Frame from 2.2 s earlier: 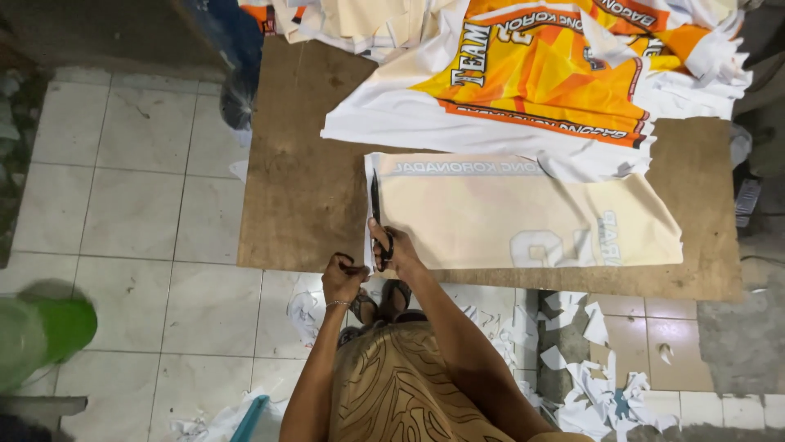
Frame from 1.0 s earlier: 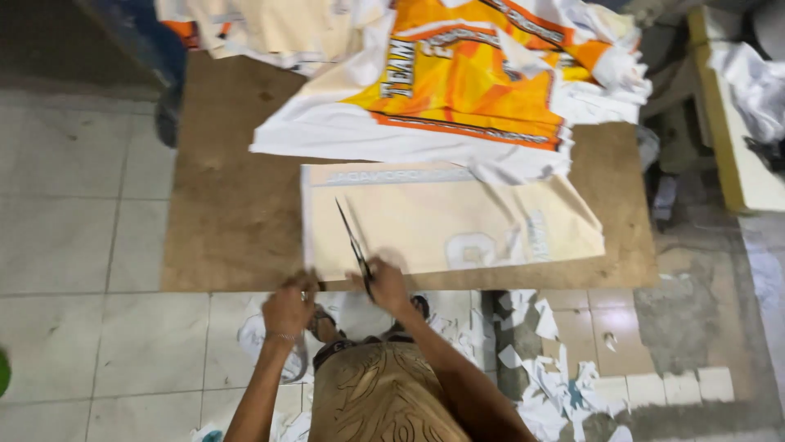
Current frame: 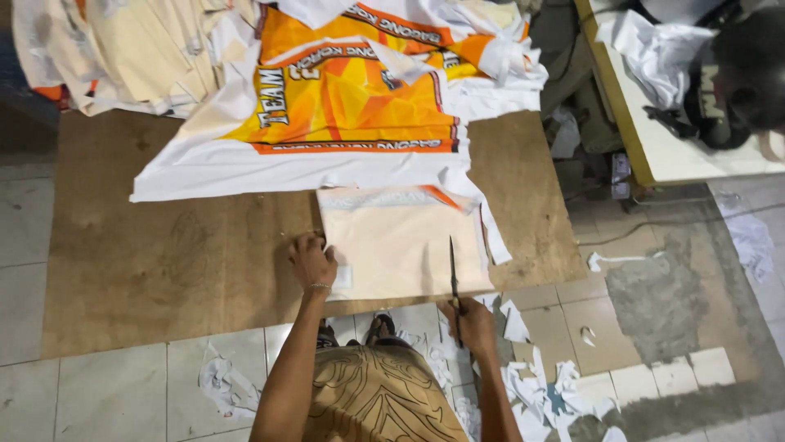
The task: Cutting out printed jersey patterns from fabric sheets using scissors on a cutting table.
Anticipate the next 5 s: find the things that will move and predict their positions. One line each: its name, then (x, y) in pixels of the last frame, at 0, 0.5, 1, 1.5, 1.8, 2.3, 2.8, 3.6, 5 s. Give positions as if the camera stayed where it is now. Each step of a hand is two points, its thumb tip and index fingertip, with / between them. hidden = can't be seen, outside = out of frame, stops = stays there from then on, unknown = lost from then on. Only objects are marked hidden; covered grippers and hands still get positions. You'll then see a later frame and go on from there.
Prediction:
black-handled tailor scissors: (454, 289) (400, 260) (413, 245) (430, 233) (470, 253) (492, 259) (489, 212) (524, 228) (521, 209)
folded cream jersey panel: (405, 243) (268, 160) (141, 25) hidden hidden hidden hidden hidden hidden
orange Team Lakay 24 jersey sheet: (337, 113) (337, 113) (341, 110) (331, 147) (342, 153) (340, 156) (340, 156) (264, 153) (290, 244)
left hand: (332, 243)/(321, 241) (204, 81)/(200, 91) (281, 141)/(263, 121) (279, 318)/(272, 282) (277, 315)/(285, 313) (277, 421)/(274, 422) (261, 347)/(256, 373) (74, 110)/(70, 106) (116, 153)/(96, 147)
right hand: (441, 300)/(451, 316) (396, 279)/(397, 287) (392, 247)/(403, 258) (425, 229)/(421, 251) (476, 254)/(445, 266) (502, 255)/(489, 268) (485, 234)/(492, 217) (511, 249)/(529, 241) (520, 114)/(513, 117)

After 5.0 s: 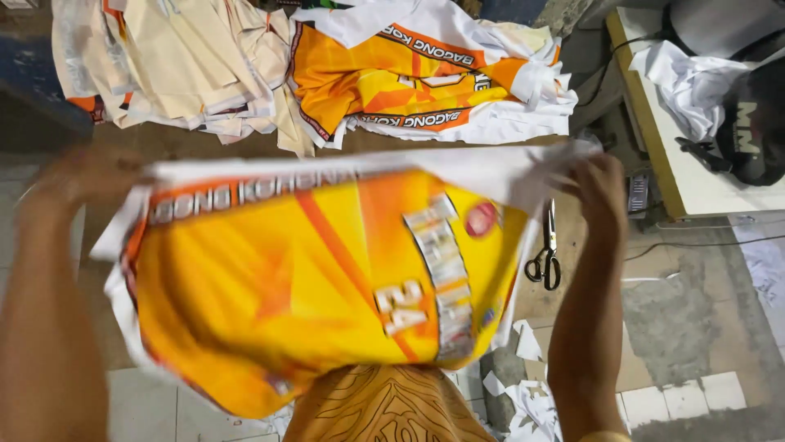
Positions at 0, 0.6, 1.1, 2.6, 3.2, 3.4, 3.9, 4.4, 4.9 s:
orange Team Lakay 24 jersey sheet: (325, 270) (353, 159) (359, 185) (356, 282) (356, 244) (358, 235) (359, 226) (357, 223) (351, 223)
left hand: (168, 180)/(145, 172) (253, 272)/(226, 252) (214, 290)/(206, 289) (169, 418)/(168, 407) (189, 265)/(187, 272) (194, 242)/(193, 249) (198, 220)/(202, 224) (193, 189)/(197, 195) (188, 185)/(192, 180)
right hand: (570, 160)/(563, 162) (466, 247)/(470, 227) (512, 246)/(523, 251) (577, 355)/(573, 348) (527, 238)/(530, 230) (522, 221)/(522, 215) (515, 205)/(514, 200) (511, 176)/(510, 172) (507, 160)/(505, 156)

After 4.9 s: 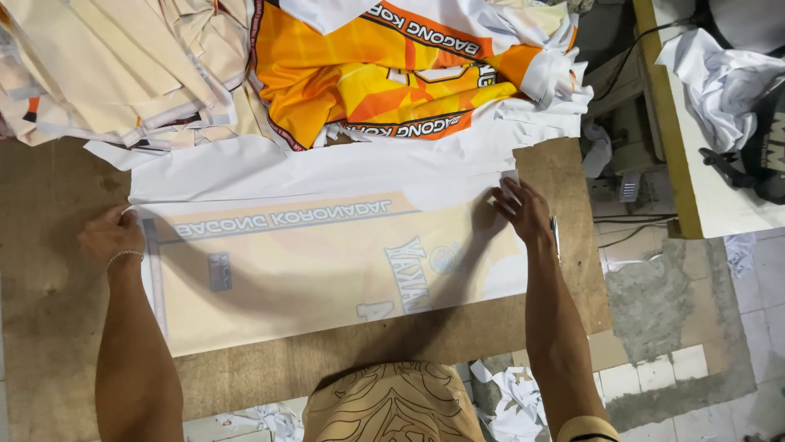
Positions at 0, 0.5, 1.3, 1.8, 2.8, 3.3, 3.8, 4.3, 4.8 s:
black-handled tailor scissors: (556, 239) (556, 239) (556, 239) (556, 239) (556, 239) (556, 239) (552, 266) (556, 267) (549, 262)
orange Team Lakay 24 jersey sheet: (331, 252) (336, 249) (340, 243) (318, 264) (325, 269) (314, 280) (352, 289) (351, 274) (376, 275)
left hand: (127, 216)/(132, 208) (129, 212)/(131, 209) (128, 225)/(109, 223) (204, 304)/(173, 285) (139, 220)/(105, 223) (201, 280)/(182, 277) (480, 318)/(473, 299) (498, 288)/(493, 290) (515, 298)/(508, 287)
right hand: (511, 186)/(508, 176) (508, 181)/(504, 172) (510, 191)/(524, 179) (424, 292)/(438, 272) (436, 313)/(444, 285) (494, 307)/(507, 289) (546, 301)/(554, 289) stops

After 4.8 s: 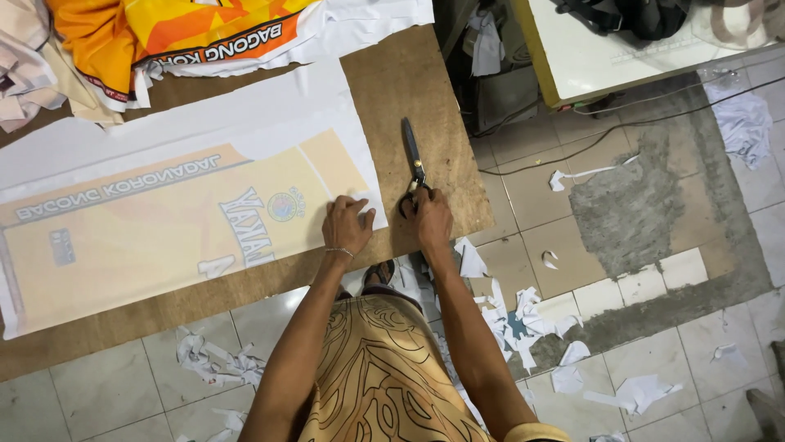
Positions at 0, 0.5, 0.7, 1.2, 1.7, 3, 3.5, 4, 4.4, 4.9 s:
black-handled tailor scissors: (416, 169) (424, 180) (424, 180) (422, 178) (417, 229) (330, 271) (328, 277) (313, 251) (308, 246) (306, 229)
orange Team Lakay 24 jersey sheet: (184, 203) (186, 211) (188, 209) (182, 204) (177, 206) (163, 194) (162, 191) (173, 190) stops
left hand: (369, 210)/(367, 201) (311, 123)/(307, 116) (312, 124)/(311, 122) (320, 122)/(319, 116) (356, 200)/(354, 191) (305, 212)/(303, 175) (303, 211)/(301, 173) (298, 208)/(302, 175) (294, 204)/(300, 174) (265, 184)/(274, 158)
right hand: (415, 207)/(419, 199) (414, 212)/(427, 198) (414, 211)/(426, 196) (411, 212)/(422, 196) (402, 263)/(420, 247) (307, 299)/(335, 292) (310, 298)/(328, 293) (277, 261)/(305, 276) (275, 257)/(291, 268) (272, 224)/(284, 247)

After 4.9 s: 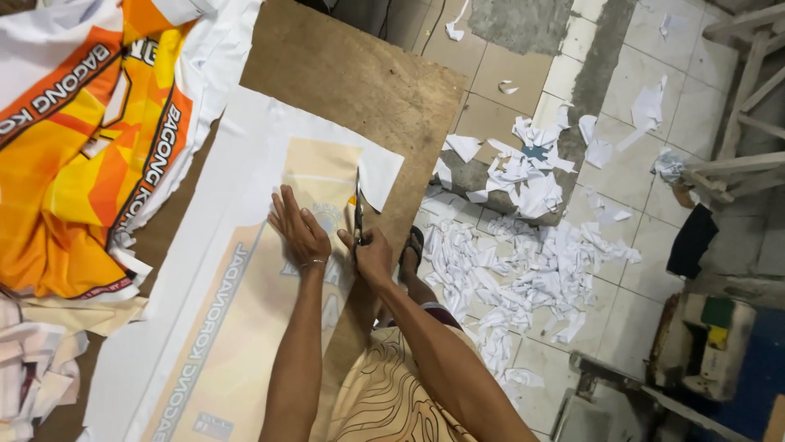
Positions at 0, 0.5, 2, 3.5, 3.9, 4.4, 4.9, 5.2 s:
black-handled tailor scissors: (358, 215) (346, 204) (439, 140) (365, 131) (350, 135) (337, 115) (292, 95) (290, 94)
orange Team Lakay 24 jersey sheet: (251, 289) (246, 290) (246, 278) (258, 295) (256, 304) (245, 314) (243, 309) (249, 306)
left hand: (302, 210)/(286, 186) (315, 208)/(317, 199) (386, 171)/(364, 162) (359, 177)/(331, 175) (359, 181)/(330, 175) (361, 171)/(330, 171) (370, 134)/(338, 137) (366, 129)/(337, 136)
right hand: (337, 232)/(359, 242) (319, 207)/(335, 227) (459, 155)/(456, 140) (393, 140)/(383, 135) (375, 141)/(369, 135) (367, 117)/(352, 109) (314, 79)/(298, 85) (313, 84)/(297, 87)

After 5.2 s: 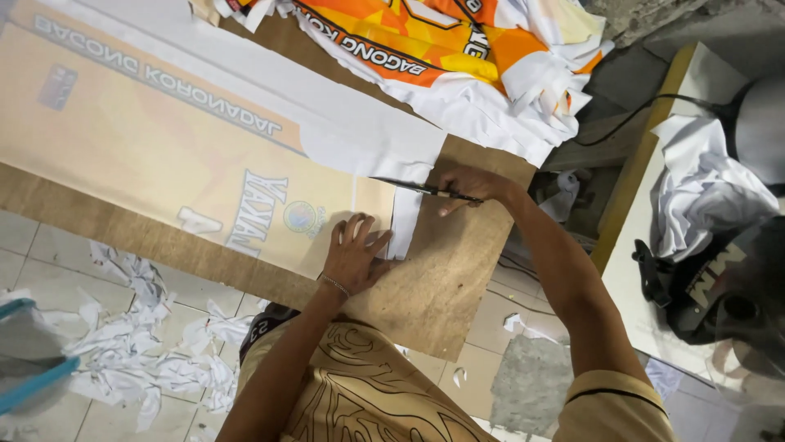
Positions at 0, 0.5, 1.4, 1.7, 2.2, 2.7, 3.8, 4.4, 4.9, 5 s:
black-handled tailor scissors: (429, 189) (409, 184) (359, 192) (332, 190) (297, 180) (300, 165) (304, 128) (277, 113) (239, 102) (223, 93)
orange Team Lakay 24 jersey sheet: (190, 141) (183, 147) (176, 125) (179, 124) (173, 129) (180, 131) (178, 127) (171, 120) stops
left hand: (394, 267)/(388, 235) (395, 265)/(388, 236) (340, 255)/(342, 226) (279, 230)/(278, 204) (268, 239)/(274, 206) (269, 229)/(280, 203) (291, 241)/(295, 206) (267, 228)/(280, 189) (213, 199)/(223, 167) (211, 197)/(222, 166)
right hand: (437, 215)/(438, 194) (417, 213)/(423, 191) (359, 222)/(378, 201) (320, 216)/(346, 209) (288, 204)/(300, 202) (297, 193)/(307, 191) (309, 160)/(331, 144) (279, 151)/(300, 128) (228, 136)/(262, 113) (212, 130)/(249, 105)

